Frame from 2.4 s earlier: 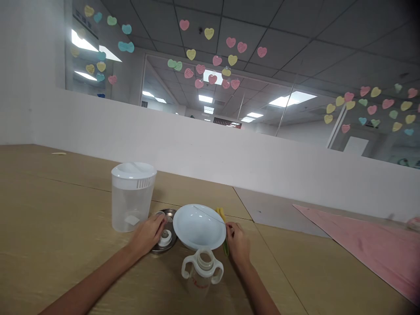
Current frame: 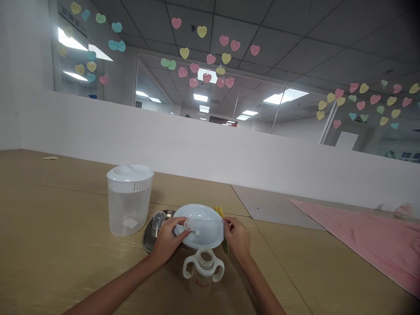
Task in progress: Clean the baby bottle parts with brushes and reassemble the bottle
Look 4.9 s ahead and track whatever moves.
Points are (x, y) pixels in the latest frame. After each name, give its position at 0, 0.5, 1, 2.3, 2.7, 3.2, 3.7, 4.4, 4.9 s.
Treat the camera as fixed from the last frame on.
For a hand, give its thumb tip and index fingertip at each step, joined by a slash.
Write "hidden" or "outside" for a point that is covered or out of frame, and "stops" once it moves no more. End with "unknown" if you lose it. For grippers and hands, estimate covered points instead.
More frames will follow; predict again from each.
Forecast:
thin wire straw brush: (211, 220) (201, 210) (193, 216) (217, 204) (216, 204) (210, 209) (213, 206) (206, 213) (222, 203)
clear bottle nipple with straw: (188, 226) (204, 232) (212, 240) (199, 215) (199, 221) (201, 225) (201, 225) (202, 222) (202, 219)
left hand: (189, 228)/(188, 222) (199, 224)/(202, 224) (198, 238)/(207, 245) (200, 218)/(202, 222) (199, 220)/(200, 224) stops
right hand: (227, 222)/(223, 221) (204, 206)/(201, 203) (197, 203)/(195, 214) (210, 190)/(214, 213) (208, 190)/(214, 213) (204, 191)/(215, 213) (206, 190)/(213, 214) (204, 196)/(208, 214) (214, 187)/(219, 213)

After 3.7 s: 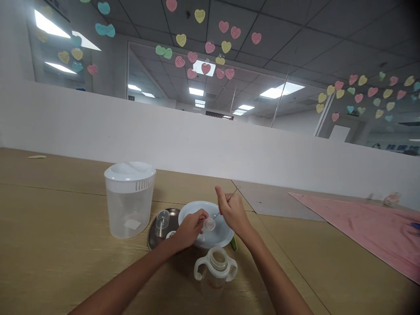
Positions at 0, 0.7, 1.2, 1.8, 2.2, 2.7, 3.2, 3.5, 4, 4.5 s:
thin wire straw brush: (224, 205) (215, 211) (236, 202) (223, 205) (221, 207) (220, 208) (223, 206) (228, 201) (227, 202) (222, 208)
clear bottle nipple with straw: (209, 224) (210, 221) (210, 217) (208, 217) (213, 218) (213, 217) (214, 221) (211, 215) (205, 220) (214, 222)
right hand: (216, 188)/(224, 213) (212, 194)/(217, 212) (227, 184)/(232, 211) (218, 186)/(223, 211) (217, 187)/(223, 211) (217, 187)/(224, 210) (218, 187)/(227, 210) (220, 185)/(225, 210) (220, 186)/(223, 212) (218, 188)/(223, 210)

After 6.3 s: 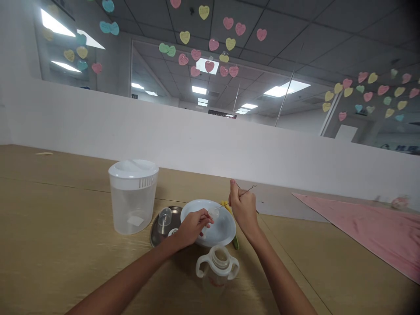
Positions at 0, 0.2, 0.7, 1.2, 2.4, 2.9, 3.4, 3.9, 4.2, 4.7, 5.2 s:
thin wire straw brush: (238, 197) (229, 201) (232, 200) (227, 203) (228, 202) (227, 206) (229, 203) (232, 202) (224, 207) (244, 198) (221, 209)
clear bottle nipple with straw: (214, 214) (212, 224) (208, 219) (216, 218) (212, 223) (216, 222) (215, 215) (207, 216) (212, 219) (215, 216) (216, 219)
right hand: (231, 181)/(231, 206) (223, 183)/(227, 210) (223, 183)/(227, 210) (220, 186)/(224, 211) (221, 185)/(225, 210) (218, 187)/(226, 212) (224, 185)/(229, 209) (226, 184)/(227, 209) (219, 186)/(227, 210) (237, 181)/(237, 207) (217, 187)/(228, 210)

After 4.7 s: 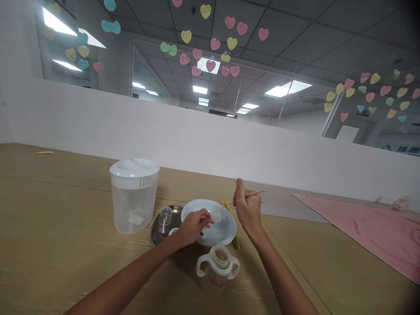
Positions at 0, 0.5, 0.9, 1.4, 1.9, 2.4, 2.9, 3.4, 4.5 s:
thin wire straw brush: (245, 198) (222, 209) (222, 209) (245, 198) (228, 206) (234, 200) (227, 205) (230, 201) (221, 209)
right hand: (238, 180)/(237, 207) (218, 187)/(228, 210) (217, 187)/(226, 210) (239, 181)/(238, 206) (222, 186)/(230, 209) (225, 184)/(228, 209) (220, 186)/(226, 210) (222, 185)/(225, 210) (217, 189)/(225, 211)

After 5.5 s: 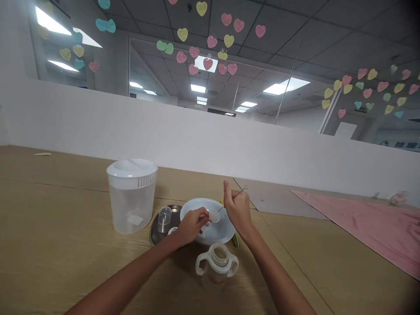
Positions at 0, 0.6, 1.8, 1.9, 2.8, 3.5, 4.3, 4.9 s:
thin wire straw brush: (230, 200) (218, 208) (213, 208) (212, 208) (222, 203) (256, 178) (250, 179) (271, 183)
clear bottle nipple with straw: (214, 216) (212, 216) (210, 224) (211, 226) (214, 218) (237, 182) (238, 184) (205, 213)
left hand: (210, 218)/(209, 221) (210, 218)/(210, 222) (209, 217)/(211, 221) (209, 217)/(210, 220) (211, 218)/(213, 226) (227, 184)/(229, 187) (232, 190)/(232, 191) (196, 214)/(199, 214)
right hand: (224, 183)/(231, 207) (213, 189)/(217, 211) (207, 195)/(209, 210) (206, 195)/(210, 213) (229, 184)/(223, 203) (301, 168)/(263, 180) (281, 157)/(257, 178) (316, 159)/(294, 177)

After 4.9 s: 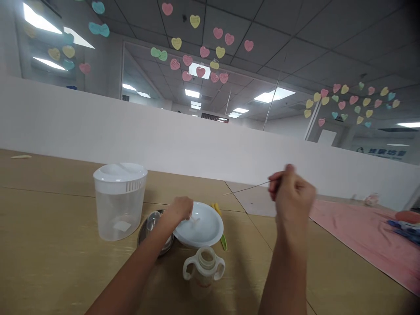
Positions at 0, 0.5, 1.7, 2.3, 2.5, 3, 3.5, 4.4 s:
thin wire straw brush: (253, 186) (210, 210) hidden hidden hidden hidden hidden (188, 229)
clear bottle nipple with straw: (194, 216) (201, 205) (220, 218) (224, 218) (225, 218) (224, 218) (220, 217) (212, 220)
left hand: (185, 218)/(189, 217) (196, 213)/(196, 221) (207, 231)/(205, 246) (211, 230)/(209, 247) (212, 231)/(211, 245) (211, 231)/(211, 244) (208, 226)/(211, 236) unknown
right hand: (289, 164)/(272, 180) (219, 206)/(216, 209) (214, 224)/(218, 234) (221, 223)/(226, 229) (220, 223)/(226, 231) (217, 225)/(224, 231) (214, 223)/(228, 231) (204, 235)/(213, 219)

